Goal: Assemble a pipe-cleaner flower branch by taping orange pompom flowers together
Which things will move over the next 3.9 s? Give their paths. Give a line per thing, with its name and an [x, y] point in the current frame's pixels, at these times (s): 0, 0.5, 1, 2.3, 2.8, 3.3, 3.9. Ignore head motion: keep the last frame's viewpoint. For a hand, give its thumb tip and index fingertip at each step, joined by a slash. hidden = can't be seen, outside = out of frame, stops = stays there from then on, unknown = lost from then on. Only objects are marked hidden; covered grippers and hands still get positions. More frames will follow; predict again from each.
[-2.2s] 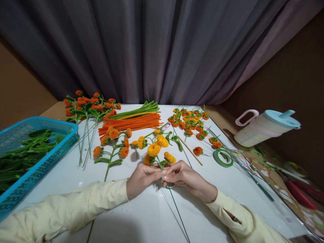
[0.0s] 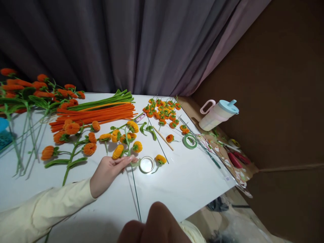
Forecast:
yellow pompom flower: [160, 160] [160, 160] [160, 160] hidden [147, 144] [147, 147] [142, 154]
left hand: [135, 157]/[136, 164] [135, 157]/[125, 172] [134, 157]/[136, 162] [133, 158]/[137, 165] [133, 156]/[138, 164] [134, 158]/[135, 168] [136, 161]/[130, 174]

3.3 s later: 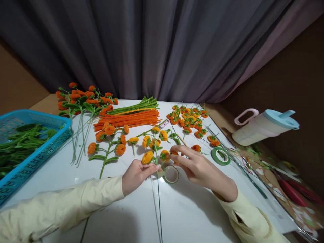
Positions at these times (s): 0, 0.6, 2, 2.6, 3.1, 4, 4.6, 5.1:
light green floral tape roll: [171, 174] [171, 174] [171, 174] [171, 174] [171, 174] [174, 194] stops
yellow pompom flower: [175, 157] [170, 163] [170, 164] [173, 167] [163, 155] stops
left hand: [160, 166]/[161, 176] [164, 170]/[156, 182] [163, 172]/[160, 180] [164, 173]/[159, 180] [161, 163]/[159, 169] [160, 164]/[160, 170] [160, 162]/[160, 166] [161, 163]/[159, 166]
right hand: [182, 163]/[167, 161] [176, 169]/[161, 163] [177, 173]/[165, 163] [178, 182]/[171, 172] [162, 176]/[161, 167] [155, 171]/[159, 183] [155, 169]/[160, 181] [155, 170]/[162, 185]

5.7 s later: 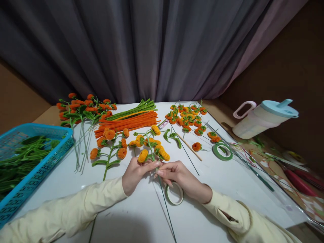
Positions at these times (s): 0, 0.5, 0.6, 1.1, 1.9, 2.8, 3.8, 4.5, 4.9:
yellow pompom flower branch: [153, 157] [154, 159] [155, 161] [160, 164] [161, 157] [160, 158] [158, 158] stops
light green floral tape roll: [174, 193] [171, 196] [170, 198] [166, 211] [167, 186] [164, 192] [166, 193] [164, 194] [166, 199]
yellow pompom flower: [164, 155] [167, 159] [168, 161] [173, 172] hidden hidden hidden hidden hidden
left hand: [160, 162]/[159, 166] [162, 167]/[161, 173] [165, 171]/[163, 177] [165, 177]/[163, 191] [167, 171]/[163, 175] [166, 167]/[161, 176] [166, 168]/[159, 176] [168, 170]/[160, 180] [165, 170]/[172, 170]
right hand: [158, 171]/[166, 183] [160, 175]/[154, 182] [161, 179]/[157, 187] [162, 195]/[159, 200] [161, 169]/[164, 180] [160, 171]/[157, 182] [160, 173]/[157, 182] [159, 176]/[157, 184] [160, 179]/[160, 187]

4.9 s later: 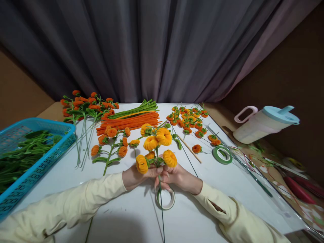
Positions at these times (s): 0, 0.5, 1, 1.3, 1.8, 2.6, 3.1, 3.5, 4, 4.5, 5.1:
yellow pompom flower branch: [157, 159] [157, 152] [154, 152] [155, 152] [159, 152] [154, 154] [153, 156] [153, 154] stops
light green floral tape roll: [165, 198] [167, 187] [166, 189] [166, 190] [167, 187] [167, 188] [167, 189] [167, 188] [167, 190] [167, 192] [166, 194]
left hand: [165, 169]/[172, 170] [164, 163]/[161, 172] [162, 160]/[162, 170] [163, 161]/[160, 173] [161, 159]/[161, 169] [157, 158]/[159, 152] [161, 162]/[160, 158] [155, 150]/[149, 156] [154, 166]/[154, 158] [156, 165]/[160, 156] [156, 172]/[163, 170]
right hand: [160, 178]/[159, 186] [161, 167]/[157, 175] [158, 166]/[153, 173] [160, 168]/[154, 176] [161, 166]/[161, 175] [159, 169]/[161, 179] [156, 171]/[162, 183] [158, 170]/[159, 179] [156, 174]/[158, 183] [156, 172]/[157, 182] [155, 174]/[162, 184]

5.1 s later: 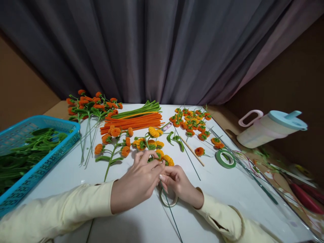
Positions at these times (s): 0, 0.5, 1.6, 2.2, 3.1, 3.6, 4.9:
left hand: [159, 173]/[166, 171] [156, 160]/[155, 162] [160, 164]/[163, 163] [160, 159]/[160, 163] [152, 155]/[159, 156] [151, 149]/[160, 158] [153, 163]/[160, 161]
right hand: [158, 175]/[165, 186] [158, 175]/[160, 184] [158, 174]/[158, 184] [157, 171]/[159, 181] [157, 168]/[159, 179] [159, 169]/[165, 182] [160, 174]/[162, 179]

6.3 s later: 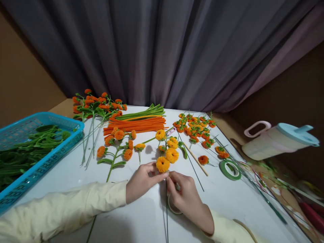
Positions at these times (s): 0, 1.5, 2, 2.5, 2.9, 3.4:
light green floral tape roll: [175, 204] [170, 197] stops
left hand: [168, 172]/[169, 177] [165, 169]/[161, 171] [165, 169]/[162, 171] [164, 169]/[164, 170] [163, 166]/[165, 176] [165, 169]/[169, 183]
right hand: [168, 176]/[171, 189] [169, 166]/[162, 156] [175, 173]/[168, 166] [191, 166]/[181, 154] [172, 169]/[166, 159] [175, 150]/[172, 147]

